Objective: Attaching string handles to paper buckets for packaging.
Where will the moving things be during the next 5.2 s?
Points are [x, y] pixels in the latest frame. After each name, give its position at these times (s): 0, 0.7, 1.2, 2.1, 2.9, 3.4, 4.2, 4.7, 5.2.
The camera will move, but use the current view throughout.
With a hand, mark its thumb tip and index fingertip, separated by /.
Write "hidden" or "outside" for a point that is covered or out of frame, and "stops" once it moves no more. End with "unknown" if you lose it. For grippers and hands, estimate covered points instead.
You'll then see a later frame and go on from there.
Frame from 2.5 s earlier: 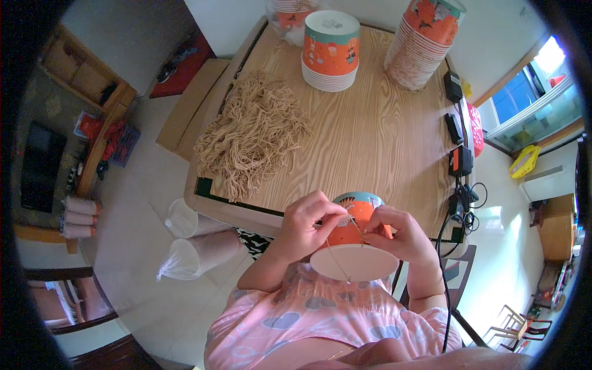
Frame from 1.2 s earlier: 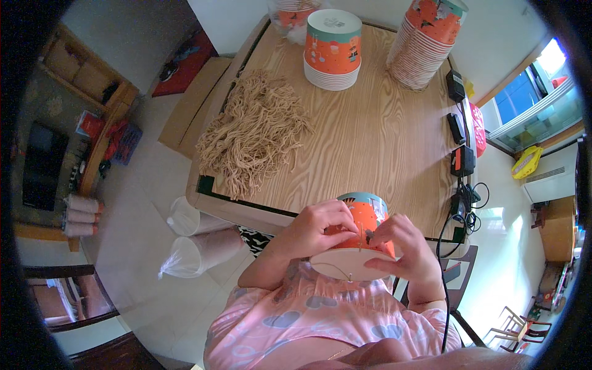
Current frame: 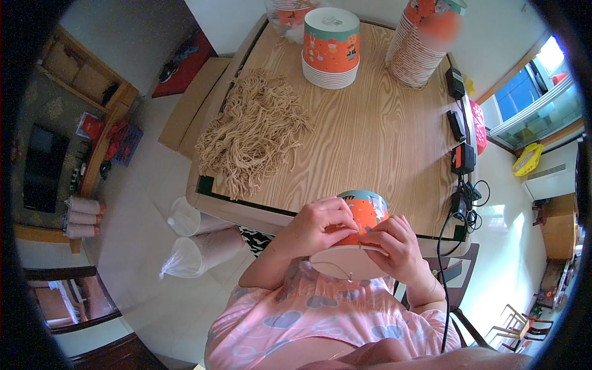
orange and teal paper bucket: [356, 235] [356, 234] [347, 210] [342, 185] [344, 192] [350, 163] [347, 178] [350, 165] [362, 150]
tan string handle: [333, 265] [332, 262] [353, 191] [324, 188] [330, 180] [345, 111] [327, 144] [363, 130] [407, 116]
left hand: [351, 234]/[354, 227] [351, 221]/[347, 216] [350, 200]/[346, 203] [360, 127]/[368, 145] [351, 116]/[366, 134] [323, 100]/[344, 113] [327, 146]/[321, 143] [345, 135]/[346, 128] [361, 166]/[372, 162]
right hand: [367, 251]/[366, 238] [376, 238]/[377, 232] [371, 175]/[376, 173] [372, 151]/[378, 150] [377, 157]/[380, 152] [384, 146]/[387, 144] [453, 131]/[441, 135] [363, 139]/[367, 128] [392, 113]/[387, 96]

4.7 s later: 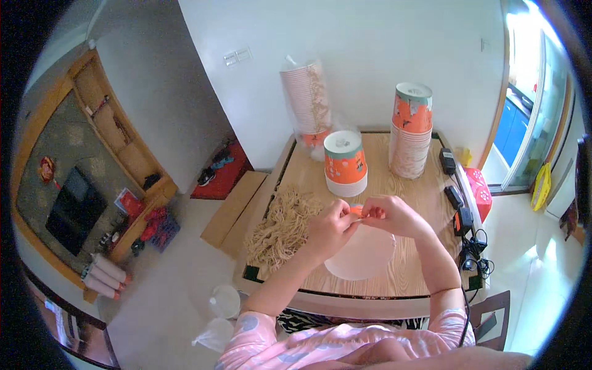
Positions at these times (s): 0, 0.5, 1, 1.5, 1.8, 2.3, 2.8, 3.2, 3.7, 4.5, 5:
orange and teal paper bucket: [360, 242] [368, 232] [404, 184] [392, 173] [386, 170] [410, 100] [421, 71] [424, 76] [418, 84] [415, 99] [415, 101]
tan string handle: [370, 221] [397, 202] [426, 180] hidden hidden hidden hidden hidden hidden hidden hidden
left hand: [355, 224]/[355, 219] [366, 240]/[371, 235] [345, 238]/[344, 230] [351, 208]/[348, 203] [354, 196]/[351, 194] [357, 200]/[356, 197] [376, 228]/[367, 220] stops
right hand: [365, 223]/[367, 216] [387, 203]/[382, 192] [438, 175]/[433, 158] [422, 154]/[419, 138] [416, 145]/[409, 131] [446, 93]/[443, 82] [445, 62]/[439, 53] [451, 70]/[444, 60] [443, 73]/[435, 68] [437, 85]/[428, 78] [438, 89]/[428, 81]

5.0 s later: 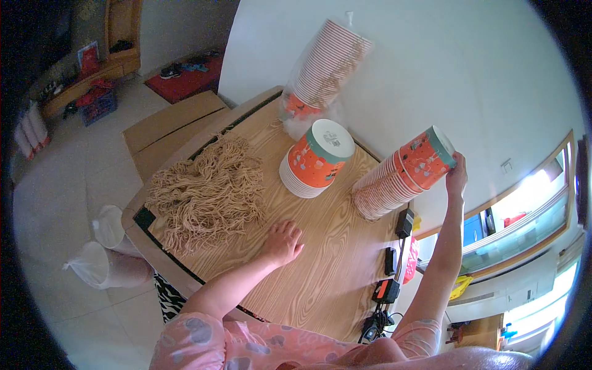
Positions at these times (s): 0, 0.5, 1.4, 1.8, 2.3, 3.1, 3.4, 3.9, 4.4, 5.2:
orange and teal paper bucket: [321, 154] [321, 154] [321, 154] [321, 154] [321, 154] [321, 154] [321, 154] [319, 153] [322, 151] [325, 224]
left hand: [302, 246]/[297, 232] [303, 246]/[297, 233] [303, 247]/[300, 231] [304, 245]/[301, 229] [306, 218]/[306, 202] [309, 216]/[311, 203] [310, 216]/[313, 204] [309, 216]/[311, 203] [309, 214]/[311, 199] [303, 228]/[306, 218]
right hand: [455, 168]/[454, 154] [461, 178]/[458, 153] [441, 154]/[438, 149] [437, 155]/[436, 149] [328, 194]/[329, 190] [331, 187]/[334, 187] [347, 162]/[354, 153] [337, 160]/[338, 157] [346, 149]/[346, 148] [338, 251]/[331, 237]

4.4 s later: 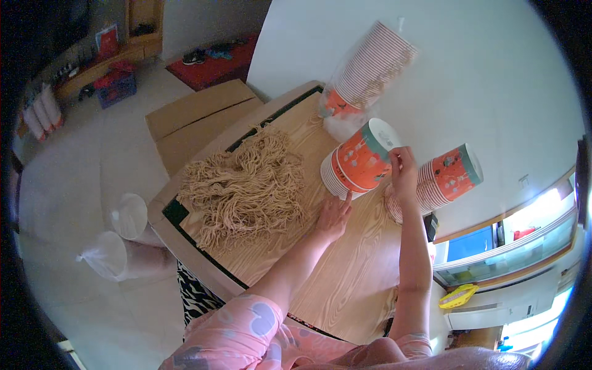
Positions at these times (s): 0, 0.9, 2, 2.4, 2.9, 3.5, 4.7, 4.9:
orange and teal paper bucket: [368, 154] [362, 226] [298, 297] [301, 296] [309, 304] [352, 319] [299, 280] [312, 280]
left hand: [347, 214]/[350, 199] [342, 229]/[345, 218] [264, 314]/[280, 321] [292, 330]/[301, 327] [304, 323]/[305, 313] [352, 318]/[358, 312] [287, 239]/[271, 240] [304, 242]/[287, 242]
right hand: [393, 155]/[393, 154] [374, 253]/[368, 239] [299, 331]/[339, 307] [296, 321]/[334, 302] [308, 329]/[334, 315] [354, 335]/[369, 327] [319, 324]/[321, 316] [304, 331]/[306, 324]

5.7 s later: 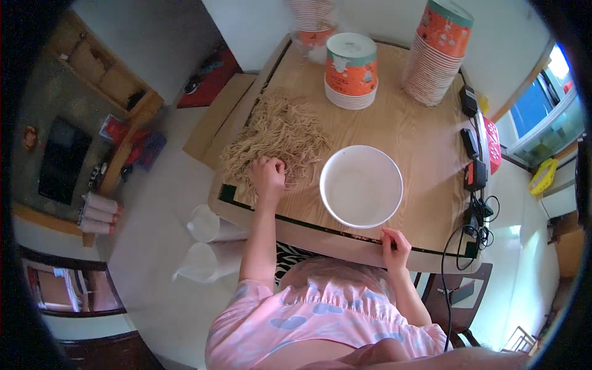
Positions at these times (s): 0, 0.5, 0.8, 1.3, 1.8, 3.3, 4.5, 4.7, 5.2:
tan string handle: hidden hidden [268, 135] [318, 230] [351, 235] [360, 255] [345, 282] [343, 300] [311, 289]
left hand: [282, 164]/[278, 162] [295, 162]/[292, 163] [252, 132]/[253, 132] [340, 245]/[340, 240] [302, 210]/[303, 204] [358, 261]/[363, 257] [331, 280]/[333, 275] [307, 283]/[310, 278] [306, 290]/[311, 286]
right hand: [387, 236]/[386, 230] [387, 236]/[386, 231] [387, 236]/[386, 231] [350, 241]/[343, 237] [387, 244]/[381, 246] [365, 257]/[365, 253] [357, 291]/[354, 288] [378, 316]/[374, 316] [323, 255]/[326, 231]

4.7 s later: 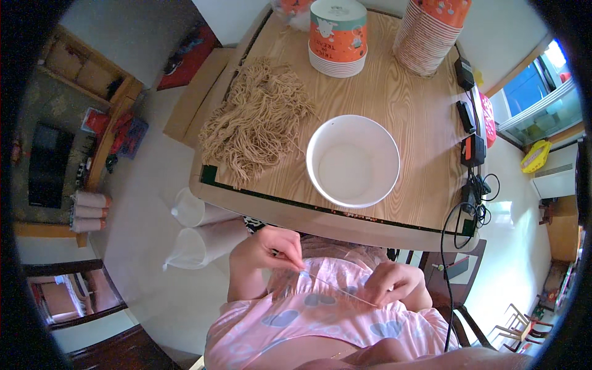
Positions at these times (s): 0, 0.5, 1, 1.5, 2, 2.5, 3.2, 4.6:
orange and teal paper bucket: [352, 161] [352, 161] [352, 161] [352, 161] [352, 161] [352, 161] [352, 161] [371, 205]
tan string handle: [339, 289] [303, 278] [312, 275] [330, 250] [348, 223] [353, 227] [355, 229] hidden
left hand: [298, 272]/[302, 265] [298, 280]/[303, 275] [308, 274]/[311, 269] [344, 238]/[342, 234] [342, 222]/[339, 217] [347, 235]/[355, 220] [351, 233]/[347, 229] [340, 185]/[345, 172]
right hand: [377, 304]/[372, 304] [314, 236]/[316, 210] [369, 240]/[373, 221] [345, 246]/[348, 221] [353, 229]/[353, 221] [359, 227]/[361, 225] [354, 233]/[356, 226] [353, 186]/[350, 185]

